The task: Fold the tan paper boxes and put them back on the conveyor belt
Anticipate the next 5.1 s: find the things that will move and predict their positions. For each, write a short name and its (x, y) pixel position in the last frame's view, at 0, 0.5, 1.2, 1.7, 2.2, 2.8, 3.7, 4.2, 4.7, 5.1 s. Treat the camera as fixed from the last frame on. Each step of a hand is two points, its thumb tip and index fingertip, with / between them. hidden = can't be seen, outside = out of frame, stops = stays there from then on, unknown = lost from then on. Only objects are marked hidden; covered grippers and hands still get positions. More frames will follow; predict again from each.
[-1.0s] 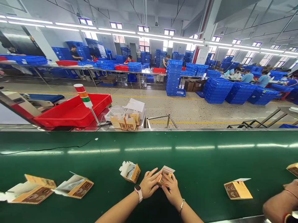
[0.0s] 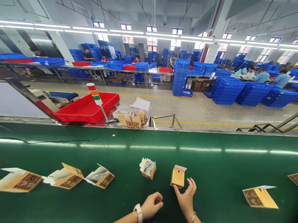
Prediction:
tan paper box: (178, 177) (192, 189) (207, 191) stops
tan paper box: (148, 168) (148, 168) (163, 166) (172, 166) (162, 168) stops
tan paper box: (100, 177) (100, 177) (100, 177) (100, 177) (100, 177) (109, 174) (134, 174) (206, 187) stops
tan paper box: (65, 177) (65, 177) (65, 177) (65, 177) (65, 177) (65, 177) (65, 177) (122, 171) (127, 171) (135, 172)
left hand: (161, 204)/(161, 201) (146, 183)/(145, 173) (162, 187)/(165, 179) (171, 175)/(169, 169) (145, 208)/(144, 200) (147, 179)/(146, 178) (150, 196)/(148, 195) (130, 181)/(134, 163) (140, 172)/(138, 178) (150, 175)/(147, 170)
right hand: (175, 185)/(185, 179) (192, 194)/(194, 187) (164, 185)/(161, 182) (174, 175)/(178, 178) (152, 200)/(154, 192) (144, 182)/(143, 180) (156, 186)/(163, 181) (131, 196)/(131, 185) (142, 175)/(142, 178) (150, 179)/(152, 185)

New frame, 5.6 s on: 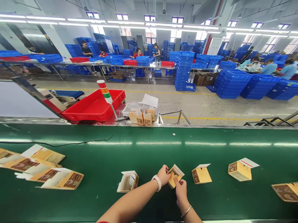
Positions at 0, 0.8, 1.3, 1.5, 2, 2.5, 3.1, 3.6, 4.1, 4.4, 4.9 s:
tan paper box: (175, 176) (184, 189) (213, 206) (221, 208) (231, 204) (264, 218) (264, 218) (264, 218) (264, 218) (270, 207) (283, 208)
tan paper box: (128, 181) (128, 181) (128, 181) (128, 181) (128, 181) (165, 179) (175, 182) (181, 182) (207, 199) (211, 199) (221, 198)
left hand: (169, 176)/(168, 171) (169, 191)/(172, 189) (178, 193)/(179, 182) (181, 197)/(181, 183) (171, 207)/(171, 203) (162, 190)/(165, 180) (174, 181)/(169, 178) (174, 184)/(169, 183) (166, 200)/(161, 202) (168, 199)/(163, 201) (137, 197)/(130, 195)
right hand: (174, 176)/(178, 181) (184, 187)/(177, 184) (189, 191)/(184, 189) (187, 196)/(185, 188) (200, 192)/(199, 184) (168, 194)/(165, 180) (179, 180)/(181, 180) (177, 190)/(184, 180) (212, 204)/(216, 196) (242, 183)/(249, 184) (220, 207)/(220, 206)

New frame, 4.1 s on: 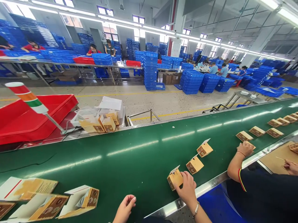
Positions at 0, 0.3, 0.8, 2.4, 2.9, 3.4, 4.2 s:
tan paper box: (195, 164) (196, 163) (206, 142) stops
tan paper box: (175, 178) (179, 177) (185, 172) hidden hidden hidden (191, 152)
tan paper box: (80, 201) (80, 201) (80, 201) (80, 201) (75, 195) (70, 189) (114, 172)
left hand: (136, 195)/(133, 200) (137, 194)/(134, 198) (101, 207)/(93, 209) unknown
right hand: (177, 180)/(181, 173) (197, 155)/(203, 154) (179, 180)/(179, 178) unknown

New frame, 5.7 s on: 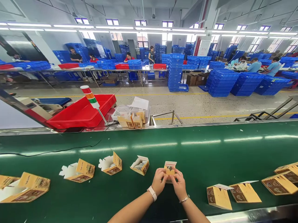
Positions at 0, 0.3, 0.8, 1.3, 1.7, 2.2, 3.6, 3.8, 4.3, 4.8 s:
tan paper box: (170, 170) (173, 172) (256, 184) stops
tan paper box: (140, 165) (140, 165) (140, 165) (152, 158) (162, 163) (176, 167) (215, 178) (215, 176) (234, 185) (234, 185)
tan paper box: (111, 164) (111, 164) (111, 164) (111, 164) (111, 164) (111, 164) (111, 164) (111, 164) (176, 159) (185, 172)
left hand: (167, 178)/(167, 179) (173, 171)/(167, 170) (147, 174)/(142, 171) (159, 172)/(158, 171) (166, 166)/(161, 165) (159, 180)/(158, 182) (160, 198)/(157, 199) (162, 196)/(158, 197) (166, 168)/(161, 155) (173, 190)/(173, 183)
right hand: (170, 177)/(169, 176) (175, 173)/(178, 171) (158, 182)/(160, 172) (159, 168)/(158, 171) (168, 166)/(170, 165) (175, 174)/(177, 167) (209, 175)/(215, 168) (201, 176)/(206, 170) (190, 184)/(193, 174) (174, 185)/(169, 182)

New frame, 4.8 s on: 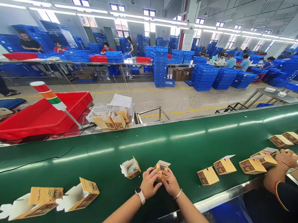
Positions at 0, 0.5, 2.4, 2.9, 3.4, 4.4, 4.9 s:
tan paper box: (162, 170) (166, 166) (228, 176) stops
tan paper box: (131, 168) (131, 168) (163, 169) (166, 186) (196, 181) stops
tan paper box: (79, 196) (79, 196) (79, 196) (79, 196) (126, 182) (153, 173) (165, 170)
left hand: (161, 184)/(161, 177) (165, 167)/(161, 166) (159, 168)/(156, 166) (133, 190)/(125, 185) (142, 181)/(143, 169) (157, 176)/(162, 171) (166, 167)/(161, 166)
right hand: (161, 179)/(156, 177) (168, 168)/(170, 165) (162, 169)/(169, 164) (168, 183)/(171, 174) (147, 179)/(150, 164) (166, 177)/(163, 165) (170, 166)/(172, 168)

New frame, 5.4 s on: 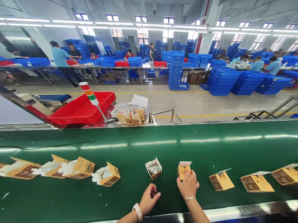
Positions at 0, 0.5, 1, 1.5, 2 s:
tan paper box: (184, 170) (192, 177) stops
tan paper box: (154, 168) (165, 169) (167, 171) (177, 165) (182, 172)
tan paper box: (107, 175) (107, 175) (107, 175) (107, 175) (104, 166)
left hand: (160, 193)/(156, 190) (163, 180)/(161, 171) (168, 170)/(162, 168) (136, 191)/(133, 197) (141, 175)/(142, 164)
right hand: (182, 178)/(185, 172) (160, 179)/(159, 171) (168, 169)/(173, 168) (171, 170)/(177, 171) (177, 177)/(181, 175)

